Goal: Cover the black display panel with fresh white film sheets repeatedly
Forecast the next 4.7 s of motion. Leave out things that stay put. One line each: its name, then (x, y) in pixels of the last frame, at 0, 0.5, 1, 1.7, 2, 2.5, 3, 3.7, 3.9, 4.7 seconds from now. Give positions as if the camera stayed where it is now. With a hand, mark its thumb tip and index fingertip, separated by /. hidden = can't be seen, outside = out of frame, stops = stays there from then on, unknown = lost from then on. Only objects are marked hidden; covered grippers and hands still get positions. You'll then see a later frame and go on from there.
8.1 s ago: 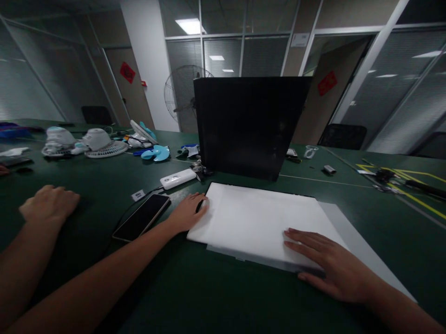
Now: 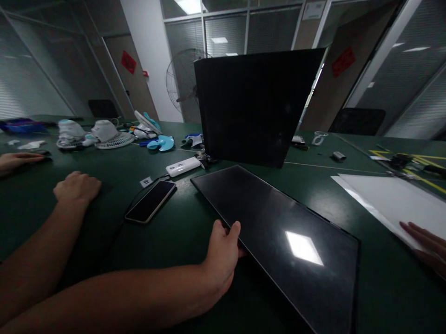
black display panel: (286, 232) (276, 225) (275, 213) (267, 208) stops
matte white film sheet: (397, 206) (372, 191) (356, 182) (270, 208) (266, 206) (268, 208) (268, 208) hidden hidden hidden
translucent white film sheet: hidden hidden (397, 211) (397, 211) (397, 211) (407, 208) (374, 197) (281, 209) (280, 209) (276, 211)
left hand: (247, 216)/(248, 216) (261, 277)/(277, 248) (247, 246)/(254, 213) (222, 225)/(230, 202) (218, 222)/(226, 200) (217, 218)/(224, 197) (218, 216)/(224, 194) (218, 209)/(219, 184) stops

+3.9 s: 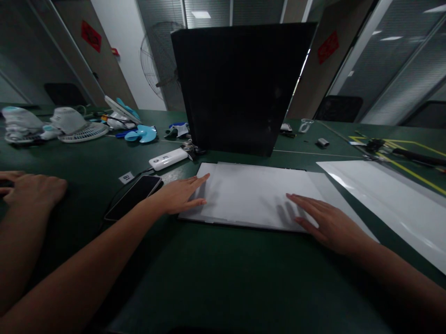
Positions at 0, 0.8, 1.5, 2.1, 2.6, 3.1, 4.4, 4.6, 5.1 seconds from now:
translucent white film sheet: (272, 198) (266, 199) (260, 200) (259, 197) (259, 197) (259, 197) hidden hidden hidden
white film sheet: (390, 199) (390, 199) (390, 199) (390, 199) (384, 185) (355, 174) (260, 197) stops
left hand: (207, 202)/(207, 175) (205, 200)/(205, 177) (205, 201)/(204, 172) (204, 202)/(207, 180) (205, 202)/(206, 180) (204, 202)/(207, 183) (206, 201)/(204, 177) (205, 202)/(205, 179) (203, 199)/(205, 188)
right hand: (300, 219)/(288, 197) (329, 194)/(335, 182) (321, 195)/(322, 184) (341, 192)/(353, 182) (355, 195)/(365, 193) (361, 192)/(359, 188) (311, 204)/(305, 197) (305, 207)/(299, 199) (313, 202)/(305, 196)

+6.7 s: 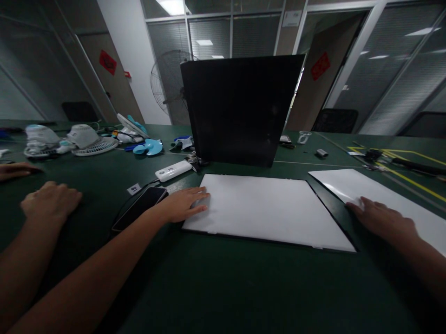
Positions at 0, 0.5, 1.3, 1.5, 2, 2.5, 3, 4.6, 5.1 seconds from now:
black display panel: (261, 209) (261, 209) hidden hidden hidden hidden hidden hidden (268, 203)
glossy white film sheet: (380, 198) (376, 195) (293, 214) (293, 214) (274, 211) (271, 210) (262, 210) (261, 207) (268, 202)
right hand: (350, 201)/(362, 199) (368, 195)/(372, 192) (317, 211)/(319, 204) (320, 211)/(322, 207) (326, 207)/(333, 200) (322, 206)/(327, 195) (320, 208)/(318, 193) unknown

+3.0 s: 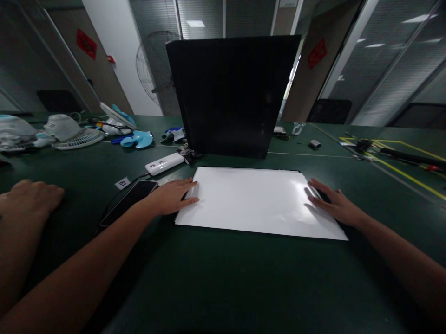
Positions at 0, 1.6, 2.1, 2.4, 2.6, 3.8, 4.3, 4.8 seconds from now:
black display panel: hidden hidden (261, 194) (256, 199) (259, 198) (293, 228) (300, 231) (341, 219)
glossy white film sheet: (254, 200) (254, 198) (261, 193) (256, 199) (259, 198) (294, 224) (303, 227) (345, 206)
left hand: (199, 199)/(197, 182) (198, 200)/(197, 183) (198, 198)/(197, 184) (197, 200)/(197, 186) (206, 203)/(204, 198) (269, 224)/(268, 218) (75, 204)/(118, 211) (329, 207)/(317, 206)

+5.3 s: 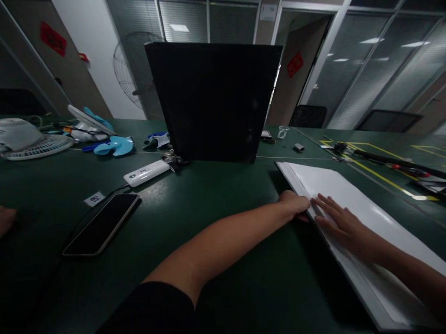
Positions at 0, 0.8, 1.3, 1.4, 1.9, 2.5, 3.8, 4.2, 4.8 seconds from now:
black display panel: (345, 227) (339, 242) hidden hidden (254, 248) (249, 222) (232, 206) stops
glossy white film sheet: (355, 213) (387, 215) (373, 202) (373, 202) (373, 202) (370, 196) (375, 203) (360, 187) (272, 188)
left hand: (312, 207)/(311, 203) (300, 212)/(305, 215) (214, 220)/(217, 218) (214, 226)/(217, 224) (225, 259)/(241, 228) (221, 236)/(222, 203) (214, 212)/(207, 192) (212, 217)/(208, 195) (213, 234)/(213, 203)
right hand: (318, 220)/(312, 200) (354, 221)/(340, 206) (367, 227)/(350, 209) (371, 229)/(354, 208) (349, 201)/(360, 189) (337, 189)/(348, 188) (334, 192)/(340, 186) (350, 189)/(355, 179) (293, 209)/(288, 182)

